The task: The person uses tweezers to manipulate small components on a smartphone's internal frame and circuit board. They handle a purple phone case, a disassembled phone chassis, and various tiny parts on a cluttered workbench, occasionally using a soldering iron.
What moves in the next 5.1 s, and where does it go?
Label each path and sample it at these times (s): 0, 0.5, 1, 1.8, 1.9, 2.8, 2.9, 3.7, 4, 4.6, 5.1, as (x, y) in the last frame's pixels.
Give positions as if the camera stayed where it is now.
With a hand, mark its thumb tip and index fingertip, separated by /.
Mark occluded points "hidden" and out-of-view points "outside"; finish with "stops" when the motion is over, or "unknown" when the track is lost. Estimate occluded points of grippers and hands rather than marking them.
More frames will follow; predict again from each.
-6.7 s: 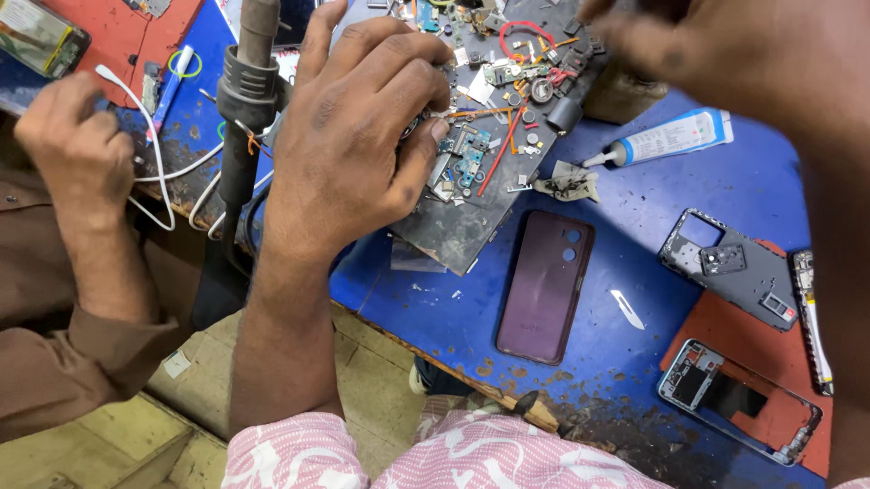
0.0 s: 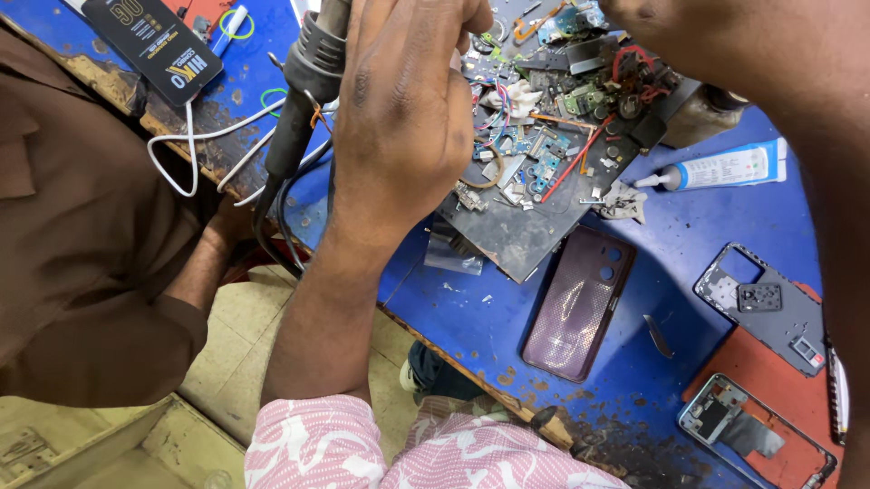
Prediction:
metal tweezers: hidden hidden hidden (594, 50) (615, 39) (674, 78) (640, 98) (688, 105) (644, 93) (605, 90) (742, 52)
small green circuit board: (585, 101) (585, 101) (585, 101) (585, 101) (585, 101) (596, 89) (589, 85) (572, 75) stops
left hand: (444, 69)/(467, 40) (441, 74)/(466, 44) (436, 70)/(460, 42) (460, 76)/(481, 39) (477, 97)/(500, 54) (477, 88)/(500, 77) (478, 87)/(501, 76) (469, 89)/(505, 74) (477, 85)/(504, 76) (479, 88)/(503, 77) (473, 92)/(499, 77)

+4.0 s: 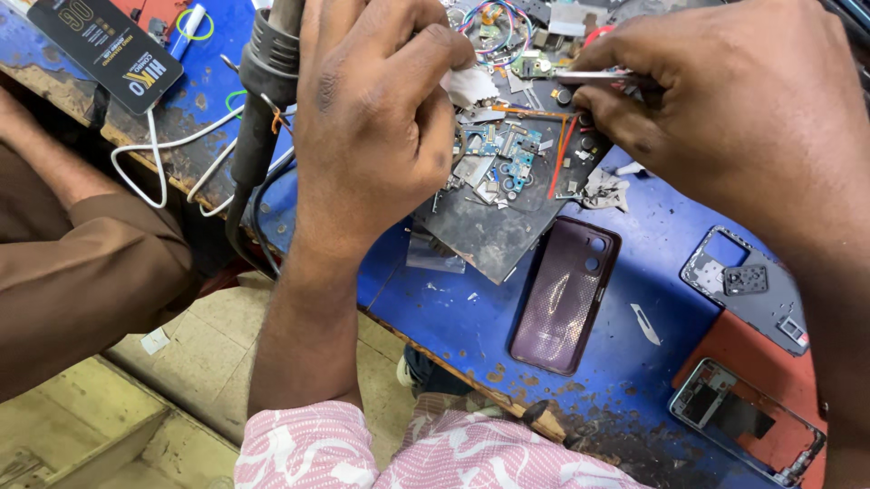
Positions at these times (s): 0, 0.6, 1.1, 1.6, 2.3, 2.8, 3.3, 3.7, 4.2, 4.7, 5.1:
metal tweezers: (601, 76) (561, 76) (696, 26) (685, 27) (585, 138) (558, 88) (579, 29) (601, 24) (636, 15) (681, 3) (636, 13)
thin red strip: (561, 156) (561, 156) (561, 156) (561, 156) (561, 156) (561, 156) (554, 129) (541, 110) (527, 102) (554, 156) (554, 156)
blue circuit board: (519, 156) (519, 156) (519, 156) (519, 156) (519, 156) (548, 134) (532, 137) stops
left hand: (425, 81)/(450, 70) (427, 85)/(449, 72) (422, 89)/(446, 73) (420, 90)/(444, 73) (449, 122)/(463, 82) (413, 94)/(449, 60) (404, 91)/(449, 51) (408, 88)/(446, 60) (439, 88)/(447, 66) stops
right hand: (589, 106)/(589, 64) (579, 81)/(595, 59) (605, 51)/(618, 59) (587, 62)/(609, 44) (594, 153)/(550, 118) (556, 107)/(546, 80) (574, 60)/(581, 54) (643, 6)/(614, 50) outside/(602, 41) (594, 21)/(582, 37) (603, 34)/(600, 52)

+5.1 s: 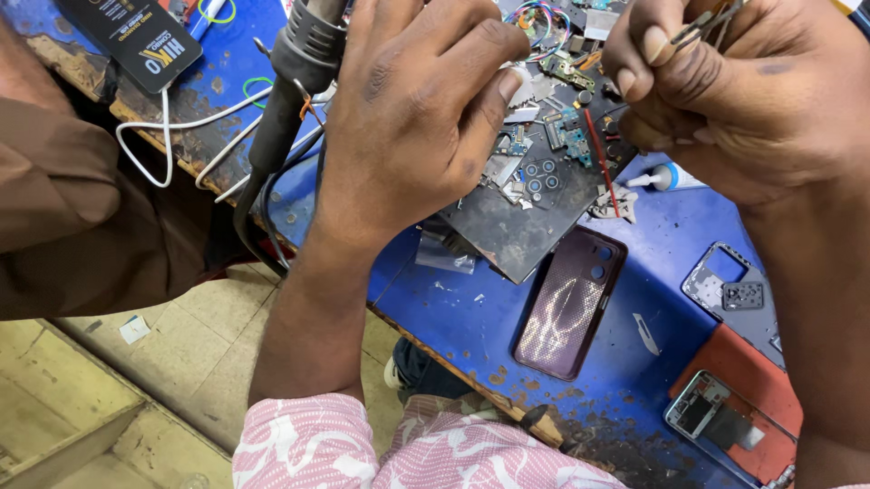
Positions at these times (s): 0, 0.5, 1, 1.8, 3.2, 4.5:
metal tweezers: (707, 24) (619, 92) (558, 139) (577, 112) (606, 212) (525, 115)
crumpled white cloth: (521, 77) (502, 68) stops
brown rubber band: hidden (476, 133) (503, 130) hidden (559, 85) (559, 85)
left hand: (505, 80)/(510, 56) (463, 23)/(470, 6) (399, 44)/(425, 63) (407, 41)/(439, 67) (410, 49)/(433, 47) (281, 211)/(321, 99)
right hand: (672, 41)/(663, 60) (662, 14)/(654, 47) (563, 129)/(512, 107) (556, 124)/(556, 102) (607, 192)/(548, 167) (521, 101)/(463, 85)

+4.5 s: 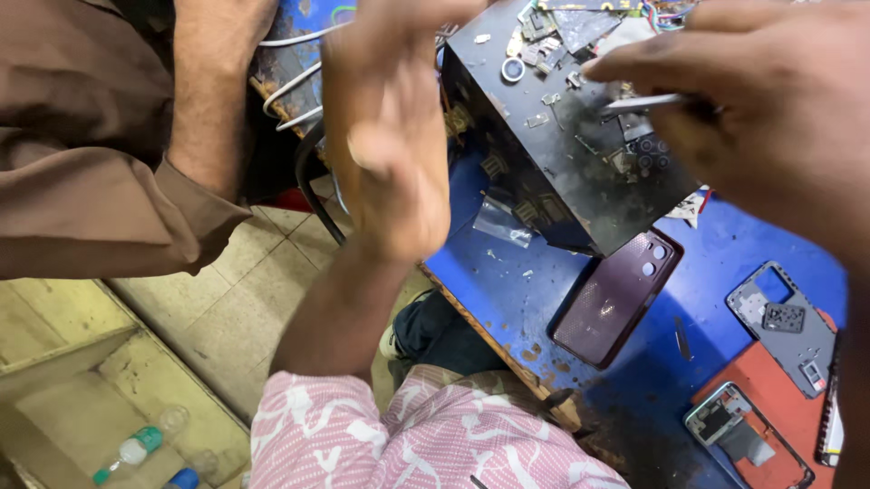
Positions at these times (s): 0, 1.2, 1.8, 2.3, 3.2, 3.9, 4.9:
metal tweezers: (646, 103) (644, 18) (638, 16) (649, 36) (673, 77) (696, 101) (688, 157)
small grey metal plate: hidden (607, 101) (607, 101) (607, 101) (607, 101) (607, 101) (614, 127)
left hand: (388, 154)/(450, 39) (506, 259)/(517, 208) (506, 256)/(516, 209) (506, 256)/(514, 211) (511, 260)/(518, 215) stops
right hand: (642, 88)/(586, 58) (629, 54)/(682, 55) (653, 50)/(680, 42) (680, 54)/(678, 28) (691, 85)/(673, 57) (690, 116)/(645, 74) (684, 150)/(636, 111)

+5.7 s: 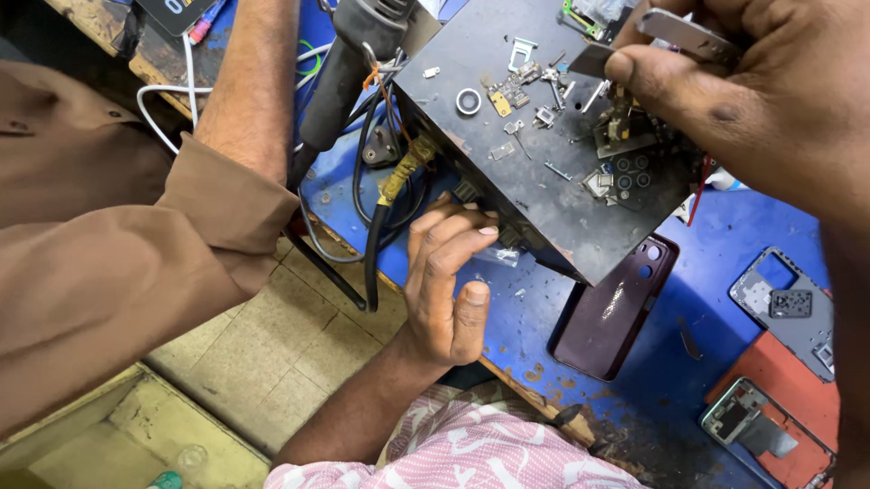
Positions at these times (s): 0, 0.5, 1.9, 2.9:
metal tweezers: (687, 34) hidden outside outside
small grey metal plate: (593, 61) (545, 90) hidden hidden
left hand: (479, 283)/(486, 233) (479, 272)/(482, 222) (636, 327)/(656, 321) (593, 315)/(598, 303)
right hand: (618, 59)/(626, 51) (751, 97)/(746, 83) outside outside

